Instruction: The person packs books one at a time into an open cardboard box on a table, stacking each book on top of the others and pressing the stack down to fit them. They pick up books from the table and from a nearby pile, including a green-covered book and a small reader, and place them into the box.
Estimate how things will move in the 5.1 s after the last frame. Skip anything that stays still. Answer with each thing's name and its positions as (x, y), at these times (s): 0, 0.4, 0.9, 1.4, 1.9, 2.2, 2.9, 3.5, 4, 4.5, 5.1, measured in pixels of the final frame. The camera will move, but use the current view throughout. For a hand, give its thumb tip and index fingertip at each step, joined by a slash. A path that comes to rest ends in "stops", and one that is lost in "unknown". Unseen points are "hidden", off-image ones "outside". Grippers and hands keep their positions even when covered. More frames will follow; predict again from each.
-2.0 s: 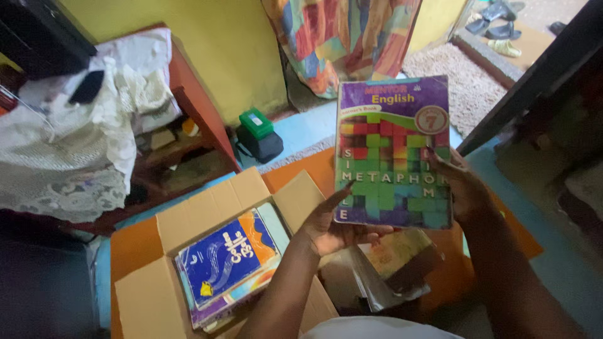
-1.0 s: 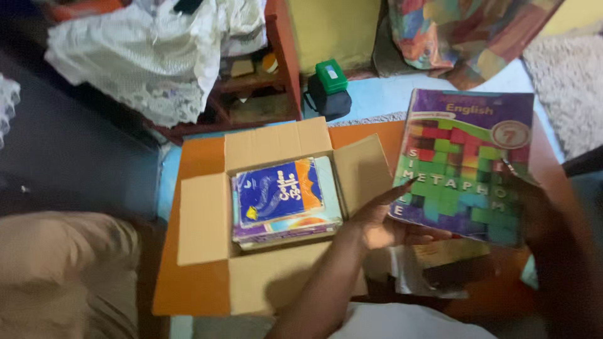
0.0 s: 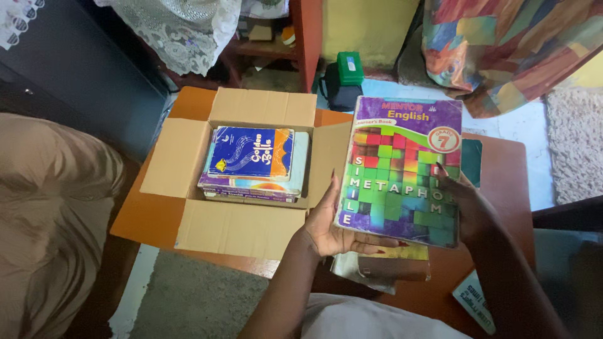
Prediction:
purple and green Mentor English textbook: (401, 168) (408, 165) (405, 168) (401, 184) (435, 198) (429, 204) (412, 198) (419, 193) (434, 181) (443, 184) (439, 184)
left hand: (329, 172)/(388, 197) (334, 172)/(385, 195) (342, 165)/(385, 184) (364, 191)/(372, 189) (406, 210)/(407, 198) (382, 187)/(388, 192) (363, 171)/(375, 175) (380, 164)/(384, 169) (405, 162)/(400, 166) (425, 163)/(415, 164) (408, 153)/(393, 151)
right hand: (438, 171)/(427, 164) (444, 169)/(433, 161) (439, 169)/(429, 165) (435, 187)/(424, 172) (483, 195)/(455, 192) (478, 202)/(455, 195) (463, 194)/(434, 196) (461, 180)/(436, 191) (460, 160)/(439, 177) (457, 168)/(434, 178) (472, 173)/(451, 184)

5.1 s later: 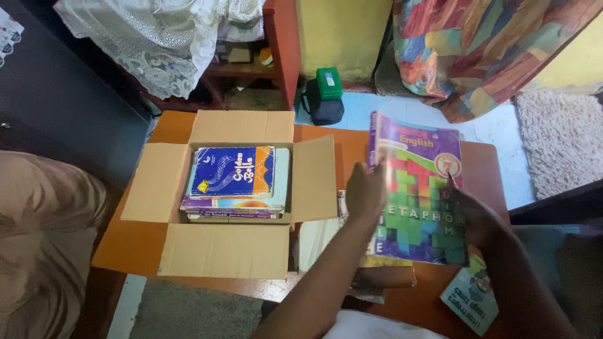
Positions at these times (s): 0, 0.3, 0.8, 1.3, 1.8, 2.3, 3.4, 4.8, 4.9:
purple and green Mentor English textbook: (416, 191) (413, 186) (422, 195) (429, 200) (429, 196) (428, 192) (418, 186) (424, 191) (422, 193)
left hand: (383, 164)/(369, 163) (346, 158)/(366, 189) (343, 163)/(367, 166) (355, 159)/(380, 170) (371, 194)/(405, 223) (376, 197)/(418, 237) (359, 192)/(403, 213) (390, 177)/(393, 173) (388, 179)/(391, 176)
right hand: (446, 179)/(428, 190) (465, 169)/(445, 178) (454, 166)/(427, 170) (477, 173)/(456, 169) (489, 168)/(470, 165) (489, 164)/(468, 159) (476, 163)/(458, 155) (465, 174)/(448, 173) (462, 175)/(442, 178)

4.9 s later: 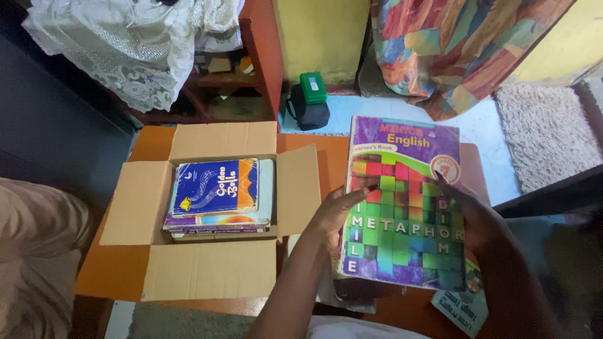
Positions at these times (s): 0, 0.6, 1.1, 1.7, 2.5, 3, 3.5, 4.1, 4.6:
purple and green Mentor English textbook: (403, 200) (383, 175) (313, 156) (230, 178) (201, 188) (181, 177) (176, 171) (167, 164) (168, 151)
blue Golden Bells book: (216, 187) (216, 187) (216, 187) (216, 187) (216, 187) hidden hidden (229, 209) (225, 190)
left hand: (367, 189)/(372, 184) (342, 184)/(346, 168) (285, 178)/(296, 159) (182, 188)/(205, 173) (178, 196)/(189, 188) (158, 194)/(170, 187) (155, 197)/(172, 190) (165, 175)/(172, 171) (164, 166)/(171, 166)
right hand: (441, 179)/(423, 183) (476, 188)/(429, 165) (443, 192)/(380, 160) (298, 183)/(294, 180) (243, 177)/(242, 179) (233, 195)/(235, 195) (229, 181)/(230, 183) (224, 162)/(222, 172) (229, 148)/(222, 150)

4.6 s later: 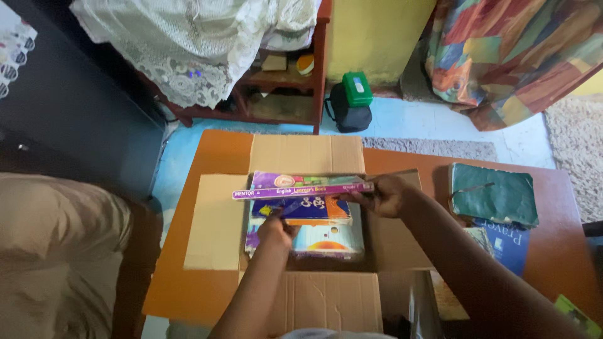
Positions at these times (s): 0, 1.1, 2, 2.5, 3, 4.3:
purple and green Mentor English textbook: (304, 186) (306, 233) (301, 227) (301, 227) (304, 224) (303, 230)
blue Golden Bells book: (301, 208) (285, 203) (298, 204) (290, 205) (284, 214) (284, 214)
left hand: (280, 195)/(285, 195) (269, 213)/(277, 211) (287, 220)/(297, 221) (260, 208)/(274, 213) (262, 222)/(283, 239) (271, 216)/(301, 219)
right hand: (355, 180)/(340, 179) (339, 228)/(334, 229) (328, 209)/(319, 213) (338, 202)/(340, 196) (332, 236)/(352, 213) (352, 224)/(338, 227)

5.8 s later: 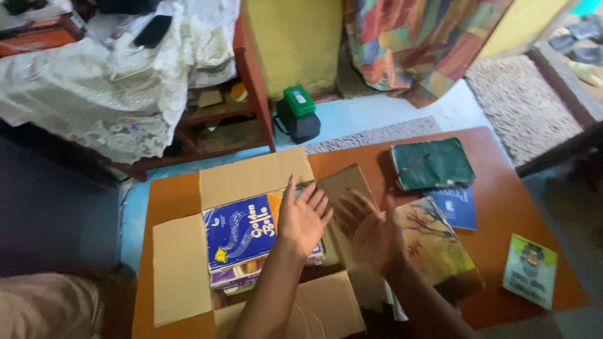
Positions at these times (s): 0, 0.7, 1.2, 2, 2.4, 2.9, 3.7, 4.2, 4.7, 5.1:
yellow-brown book with autumn tree cover: (433, 247) (433, 247) (433, 247) (433, 247) (435, 257) (435, 254) (479, 245) (483, 228) (431, 203) (399, 208)
left hand: (290, 180)/(316, 182) (406, 176)/(434, 181) (454, 195)/(474, 202) (462, 254)/(437, 213) (461, 271)/(429, 212) (460, 265)/(427, 209) (451, 200)/(436, 207) (438, 195)/(432, 206) (391, 198)/(391, 198) (355, 209)/(359, 207)
right hand: (389, 192)/(348, 188) (556, 242)/(485, 215) outside/(542, 238) (497, 260)/(510, 243) (486, 252)/(485, 239) (472, 259)/(468, 249) (535, 230)/(515, 224) (589, 208)/(552, 205) (495, 215)/(484, 193) (462, 210)/(449, 187)

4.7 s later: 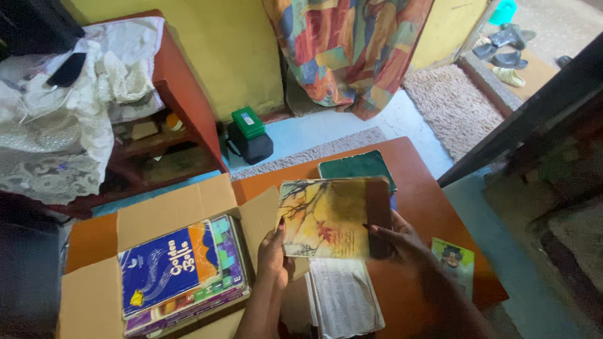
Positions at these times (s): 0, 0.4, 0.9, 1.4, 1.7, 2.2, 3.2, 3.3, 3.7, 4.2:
yellow-brown book with autumn tree cover: (335, 218) (306, 225) (264, 221) (263, 222) (266, 231) (259, 251) (293, 237) (298, 237) (298, 234) (309, 230)
left hand: (283, 220)/(289, 220) (242, 236)/(254, 232) (185, 229)/(193, 224) (177, 250)/(188, 235) (185, 245)/(150, 233) (218, 261)/(167, 235) (220, 241)/(230, 247) (225, 240)/(237, 246) (244, 272)/(219, 230) (256, 323)/(236, 252)
right hand: (374, 226)/(372, 205) (340, 225)/(335, 204) (302, 215)/(289, 206) (282, 220)/(279, 211) (266, 218)/(265, 204) (251, 213)/(245, 211) (300, 213)/(282, 214) (304, 212)/(286, 212) (305, 218)/(300, 208) (318, 227)/(308, 212)

